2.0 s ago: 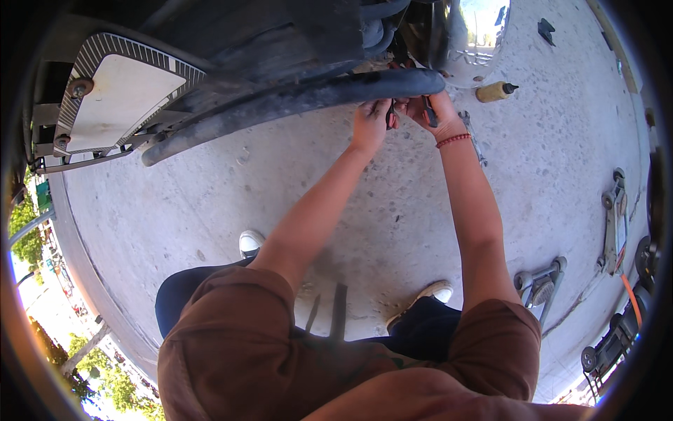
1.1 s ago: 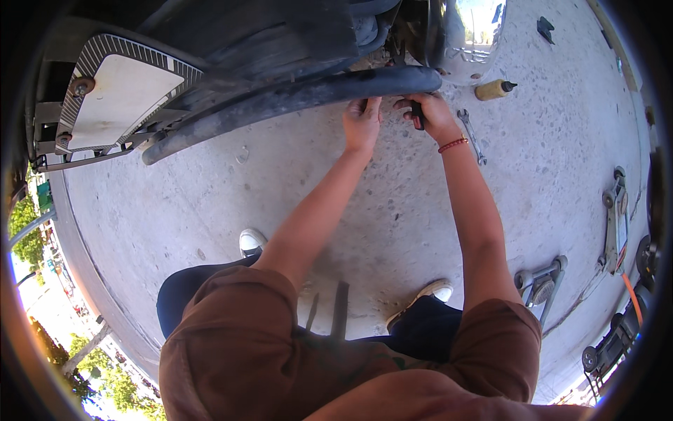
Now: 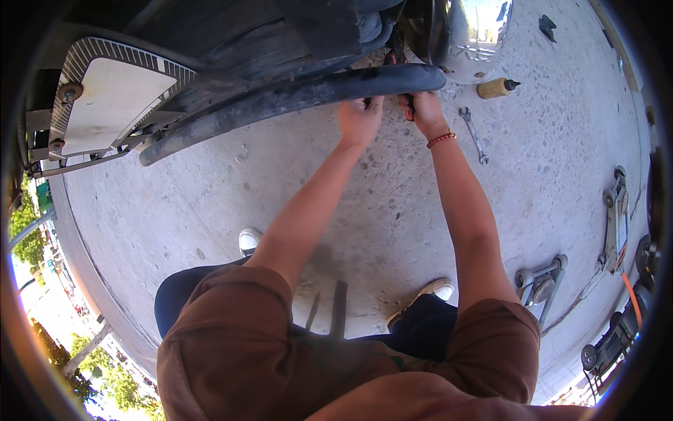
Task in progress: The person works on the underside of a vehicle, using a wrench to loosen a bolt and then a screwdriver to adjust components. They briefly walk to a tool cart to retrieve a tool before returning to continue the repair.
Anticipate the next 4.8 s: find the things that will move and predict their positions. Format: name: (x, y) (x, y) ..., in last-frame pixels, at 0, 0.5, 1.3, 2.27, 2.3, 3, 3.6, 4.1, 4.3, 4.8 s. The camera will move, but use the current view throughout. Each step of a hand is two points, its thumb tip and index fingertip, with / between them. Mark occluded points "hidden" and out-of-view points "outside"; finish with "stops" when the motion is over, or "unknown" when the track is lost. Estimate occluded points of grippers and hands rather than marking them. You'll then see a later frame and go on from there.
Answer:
red and black pliers: (408, 102) (406, 103) (419, 102) (411, 102) (412, 103) (419, 109) (418, 108) (413, 109) (412, 108) (422, 107)
red and black pliers: (368, 102) (374, 102) (379, 115) (374, 102) (374, 102) (380, 103) (378, 103) (371, 109) (369, 108) (385, 111)
left hand: (380, 87)/(381, 94) (384, 87)/(384, 99) (378, 96)/(385, 104) (384, 87)/(385, 98) (385, 87)/(386, 99) (390, 86)/(394, 98) (390, 86)/(393, 95) (381, 97)/(380, 97) (375, 92)/(374, 97) (383, 94)/(380, 96)
right hand: (403, 82)/(401, 87) (400, 83)/(399, 88) (410, 92)/(408, 92) (405, 87)/(405, 91) (407, 87)/(407, 91) (405, 96)/(400, 79) (417, 99)/(392, 72) (407, 102)/(388, 76) (405, 98)/(390, 78) (407, 95)/(396, 73)

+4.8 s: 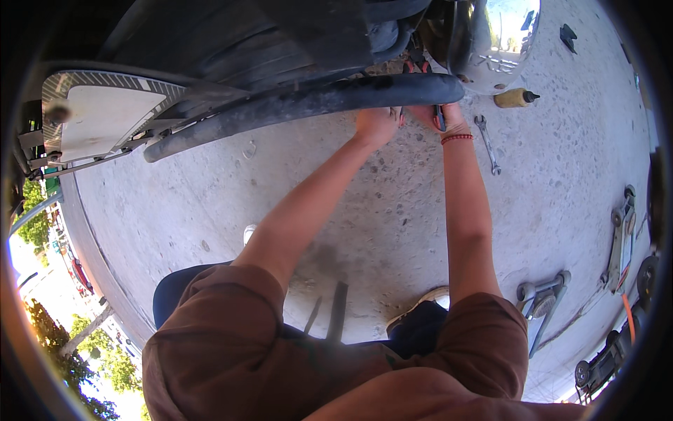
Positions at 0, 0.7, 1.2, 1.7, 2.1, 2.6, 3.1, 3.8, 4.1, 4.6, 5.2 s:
red and black pliers: (437, 112) (443, 108) (447, 110) (427, 116) (434, 119) (422, 108) (439, 105) (445, 110) (446, 111) (426, 116) (441, 109)
red and black pliers: (399, 114) (403, 113) (417, 113) (415, 111) (387, 106) (385, 104) (397, 104) (402, 105) (413, 114) (415, 109) (389, 103)
left hand: (398, 95)/(394, 98) (407, 100)/(408, 101) (416, 99)/(419, 104) (423, 98)/(420, 102) (398, 97)/(401, 106) (399, 94)/(399, 94) (411, 94)/(409, 97) (411, 92)/(410, 99) (413, 91)/(418, 106) (425, 100)/(424, 102) (406, 94)/(399, 96)
right hand: (422, 98)/(412, 74) (434, 90)/(415, 65) (427, 88)/(421, 75) (409, 84)/(409, 74) (420, 98)/(418, 99) (416, 83)/(415, 86) (432, 85)/(429, 89) (436, 94)/(419, 72) (428, 92)/(419, 68) (416, 83)/(416, 70) (429, 96)/(422, 84)

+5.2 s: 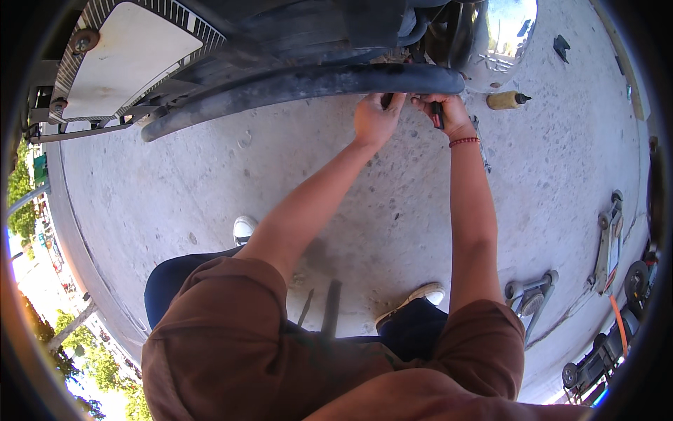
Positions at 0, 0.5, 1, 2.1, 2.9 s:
red and black pliers: (435, 108) (441, 108) (421, 107) (429, 116) (430, 106)
red and black pliers: (386, 100) (385, 101) (378, 99) (413, 112) (385, 102)
left hand: (403, 92)/(395, 94) (402, 92)/(402, 95) (391, 90)/(393, 91) (416, 91)/(421, 106) (400, 91)/(394, 90)
right hand: (425, 96)/(418, 84) (433, 91)/(417, 69) (413, 89)/(401, 74) (410, 83)/(413, 74) (424, 74)/(410, 65)

